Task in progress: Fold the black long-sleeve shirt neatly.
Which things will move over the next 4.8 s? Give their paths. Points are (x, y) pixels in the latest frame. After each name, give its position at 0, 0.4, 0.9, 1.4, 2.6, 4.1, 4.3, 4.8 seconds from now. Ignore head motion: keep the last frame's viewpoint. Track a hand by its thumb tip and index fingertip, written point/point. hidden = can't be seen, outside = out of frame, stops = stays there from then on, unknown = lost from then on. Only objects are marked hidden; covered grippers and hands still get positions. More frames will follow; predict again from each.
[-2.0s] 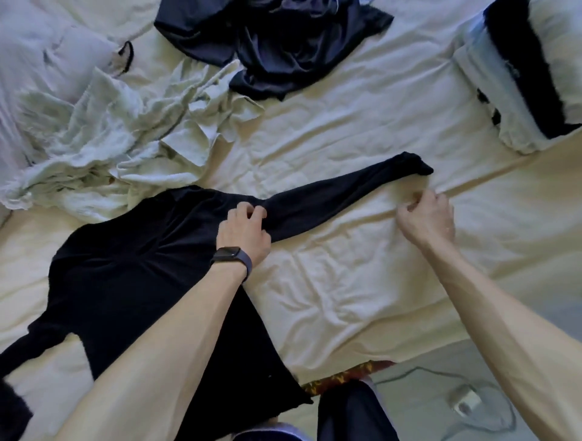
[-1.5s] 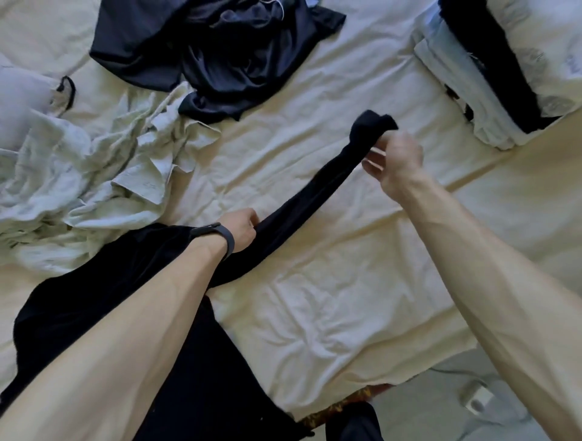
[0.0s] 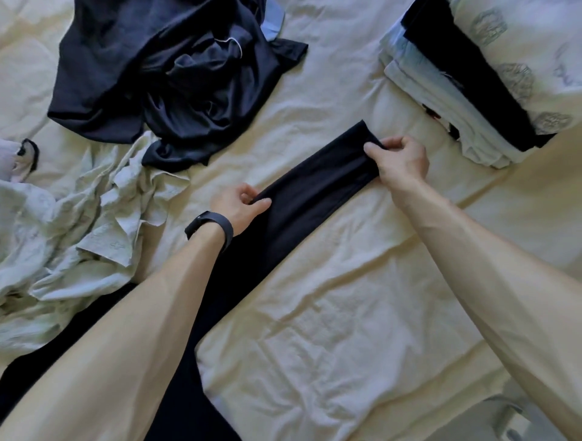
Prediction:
black long-sleeve shirt: (177, 350) (107, 431) outside outside outside outside outside outside
left hand: (269, 199)/(259, 199) (197, 321)/(175, 303) (95, 372)/(155, 378) outside (115, 293)/(116, 297) outside outside outside
right hand: (366, 141)/(381, 143) (386, 133)/(396, 135) (89, 416)/(66, 409) outside (170, 364)/(174, 366) outside outside outside

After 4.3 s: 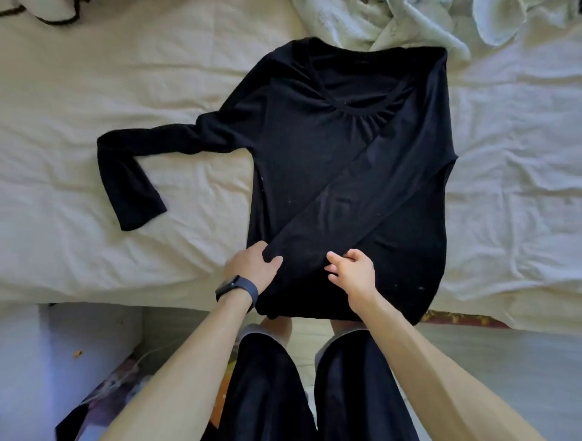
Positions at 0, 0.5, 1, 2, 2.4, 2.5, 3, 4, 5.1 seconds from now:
black long-sleeve shirt: (350, 182) (348, 188) (345, 190) (320, 187) (255, 177) (238, 174) (238, 166) (223, 161) (185, 146)
left hand: (280, 254)/(270, 252) (265, 272)/(263, 276) (266, 279)/(255, 263) (164, 206)/(129, 195) outside outside (31, 165)/(18, 149) outside outside
right hand: (329, 253)/(336, 256) (304, 281)/(308, 287) (301, 282)/(306, 298) (203, 218)/(202, 188) (175, 202)/(189, 186) (174, 195)/(190, 183) (142, 116)/(148, 106) (112, 126)/(122, 122) (105, 123)/(110, 104)

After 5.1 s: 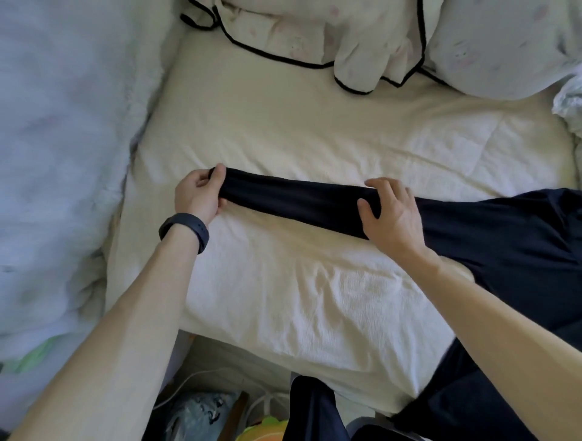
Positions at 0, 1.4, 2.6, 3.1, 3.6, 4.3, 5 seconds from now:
black long-sleeve shirt: (527, 305) (452, 298) outside (563, 360) outside (571, 346) (576, 341)
left hand: (220, 162)/(221, 174) (207, 203)/(192, 219) outside (529, 395)/(527, 356) (516, 365)/(506, 343) (469, 277)/(474, 270) (486, 269)/(475, 275)
right hand: (364, 201)/(371, 182) (221, 158)/(218, 155) outside/(574, 372) outside outside (534, 213)/(540, 225) outside

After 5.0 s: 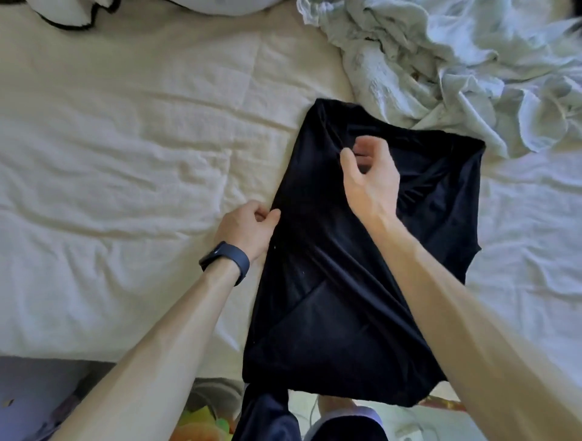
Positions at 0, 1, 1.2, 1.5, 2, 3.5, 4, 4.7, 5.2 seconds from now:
black long-sleeve shirt: (359, 259) (371, 275) (377, 280) (385, 292) (391, 293) (385, 298) (389, 291) (385, 290) (392, 299)
left hand: (277, 206)/(271, 216) (415, 367)/(397, 381) (418, 369)/(408, 382) (430, 377)/(420, 393) (401, 400)/(401, 408) (402, 414)/(403, 418) (403, 377)/(405, 380) (407, 377)/(390, 367) (321, 306)/(311, 284)
right hand: (344, 147)/(352, 139) (429, 389)/(436, 376) (444, 382)/(446, 373) (445, 397)/(445, 390) (439, 388)/(428, 385) (464, 378)/(459, 383) (449, 394)/(453, 400) (456, 397)/(459, 397) (428, 334)/(436, 315)

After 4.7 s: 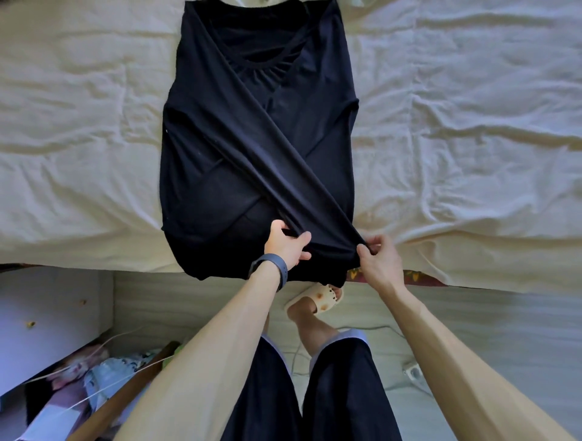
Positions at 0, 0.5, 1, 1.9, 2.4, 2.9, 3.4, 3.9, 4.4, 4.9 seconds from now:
black long-sleeve shirt: (259, 145) (259, 147) (242, 132) (226, 114) (253, 129) (257, 147) (259, 156) (255, 151) (253, 156) (256, 151)
left hand: (306, 231)/(293, 227) (201, 166)/(189, 148) (163, 106)/(166, 101) (163, 99)/(154, 88) (211, 85)/(204, 52) (203, 220)/(191, 192) (195, 234)/(163, 220) (269, 203)/(267, 214) (304, 251)/(300, 259) (309, 264)/(300, 269)
right hand: (361, 245)/(364, 245) (297, 171)/(310, 159) (190, 42)/(212, 48) (198, 27)/(205, 22) (285, 199)/(315, 180) (323, 264)/(357, 244) (338, 243)/(356, 251) (326, 265)/(324, 266) (325, 249)/(340, 243) (345, 259)/(343, 261)

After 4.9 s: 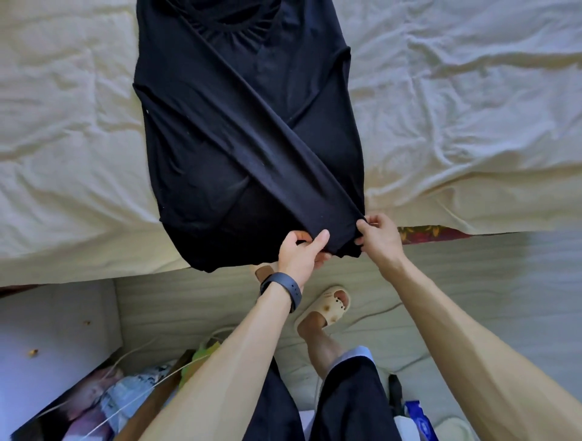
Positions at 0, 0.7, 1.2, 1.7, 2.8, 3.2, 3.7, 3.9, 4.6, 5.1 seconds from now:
black long-sleeve shirt: (250, 118) (254, 121) (254, 123) (251, 125) (252, 80) (251, 75) (249, 69) (248, 66) (235, 34) (266, 129)
left hand: (325, 232)/(316, 239) (286, 264)/(264, 260) (199, 224)/(194, 235) (197, 282)/(197, 282) outside outside outside outside (140, 109)/(148, 118) (159, 209)/(170, 221)
right hand: (362, 222)/(360, 224) (357, 233)/(372, 228) (342, 226)/(344, 226) (356, 252)/(355, 255) outside outside outside outside (336, 85)/(337, 87) (385, 181)/(382, 182)

